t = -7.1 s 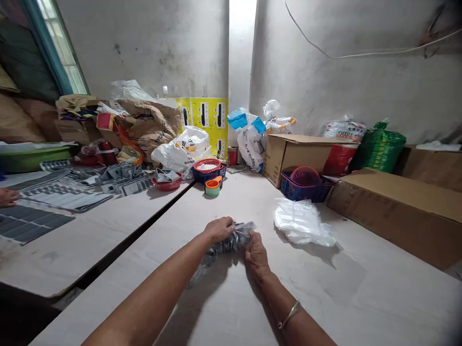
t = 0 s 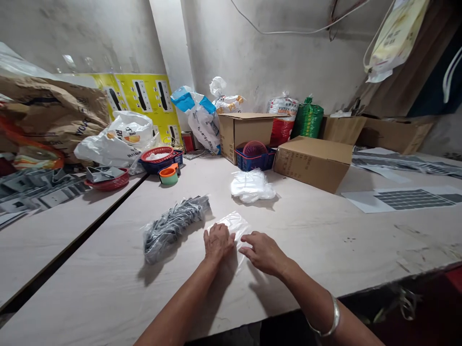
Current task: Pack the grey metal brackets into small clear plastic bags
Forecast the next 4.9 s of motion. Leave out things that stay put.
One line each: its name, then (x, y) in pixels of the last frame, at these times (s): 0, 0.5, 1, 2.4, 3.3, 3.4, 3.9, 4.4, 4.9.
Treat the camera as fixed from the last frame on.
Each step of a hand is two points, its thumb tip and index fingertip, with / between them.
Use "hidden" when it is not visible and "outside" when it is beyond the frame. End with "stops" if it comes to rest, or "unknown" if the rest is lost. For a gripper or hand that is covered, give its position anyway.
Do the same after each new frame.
small clear plastic bag: (235, 235) (234, 235) (231, 231) (232, 221) (232, 223) (232, 223) (230, 221) (235, 224) (234, 225)
left hand: (232, 233)/(231, 231) (223, 234)/(218, 231) (217, 235)/(218, 236) (226, 226)/(216, 225) (226, 222)/(218, 225) (227, 223)/(220, 226) (227, 232)/(225, 226) (220, 235)/(223, 235) (217, 234)/(220, 234)
right hand: (243, 247)/(241, 242) (239, 232)/(242, 226) (240, 229)/(240, 219) (232, 242)/(234, 226) (235, 232)/(236, 230) (240, 228)/(239, 229) (237, 229)/(238, 231) (250, 219)/(248, 219) (249, 223)/(247, 218)

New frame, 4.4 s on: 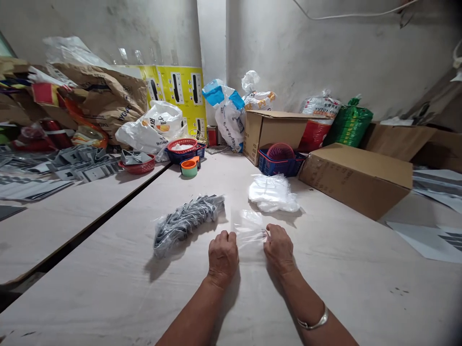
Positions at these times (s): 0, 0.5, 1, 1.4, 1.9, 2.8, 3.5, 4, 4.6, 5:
small clear plastic bag: (249, 234) (248, 234) (243, 232) (249, 232) (247, 226) (244, 228) (246, 229) (246, 227) (243, 225) (242, 226)
left hand: (231, 242)/(234, 242) (228, 241)/(232, 241) (226, 242)/(234, 237) (244, 251)/(251, 248) (239, 246)/(248, 238) (235, 240)/(243, 229) (235, 245)/(240, 233) (235, 242)/(239, 233) (231, 244)/(235, 243) (232, 244)/(235, 247)
right hand: (267, 231)/(265, 231) (265, 235)/(263, 228) (254, 240)/(249, 232) (266, 234)/(263, 234) (260, 237)/(260, 232) (261, 238)/(255, 234) (254, 240)/(255, 242) (255, 240)/(251, 235) (254, 240)/(250, 238) (254, 241)/(250, 239)

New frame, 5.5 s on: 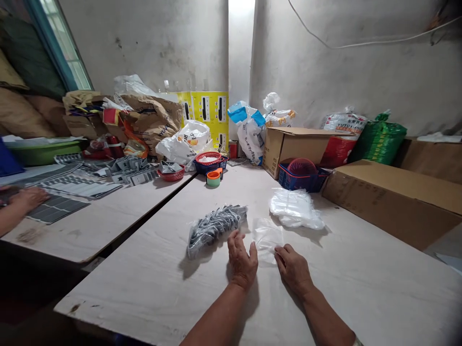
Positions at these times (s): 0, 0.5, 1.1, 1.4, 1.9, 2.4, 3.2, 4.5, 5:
left hand: (251, 243)/(248, 236) (270, 261)/(269, 270) stops

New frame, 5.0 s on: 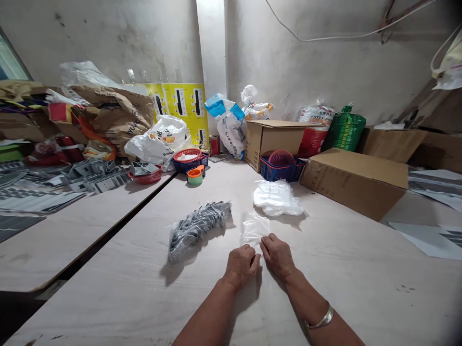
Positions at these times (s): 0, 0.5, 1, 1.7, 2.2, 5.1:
left hand: (256, 254)/(254, 263) (256, 255)/(254, 264) (256, 255)/(254, 263) (257, 256)/(255, 264) (261, 261)/(266, 255) (117, 221)/(128, 215)

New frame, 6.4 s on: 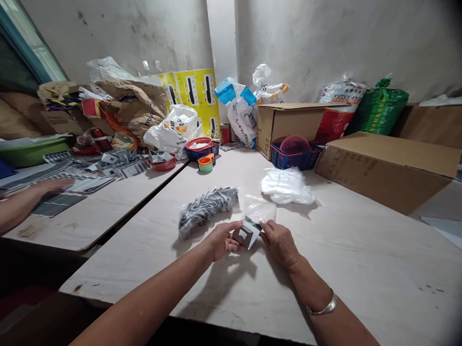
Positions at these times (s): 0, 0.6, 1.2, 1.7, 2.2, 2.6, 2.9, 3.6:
small clear plastic bag: (258, 213) (262, 218) (259, 221) (253, 234) (251, 238) (250, 238) (248, 233) (244, 224)
grey metal bracket: (248, 233) (251, 230) (249, 227) (256, 235) (256, 237) (252, 236) (252, 236) (248, 223)
left hand: (242, 223)/(245, 229) (243, 223)/(248, 230) (249, 222)/(246, 229) (243, 240)/(239, 237) (250, 247)/(248, 237) (258, 240)/(256, 224) (253, 231)/(255, 227) (247, 222)/(249, 216)
right hand: (263, 230)/(259, 224) (262, 234)/(257, 225) (253, 239)/(251, 237) (257, 236)/(257, 237) (256, 243)/(256, 237) (258, 239)/(253, 243) (258, 243)/(252, 232) (261, 232)/(266, 237)

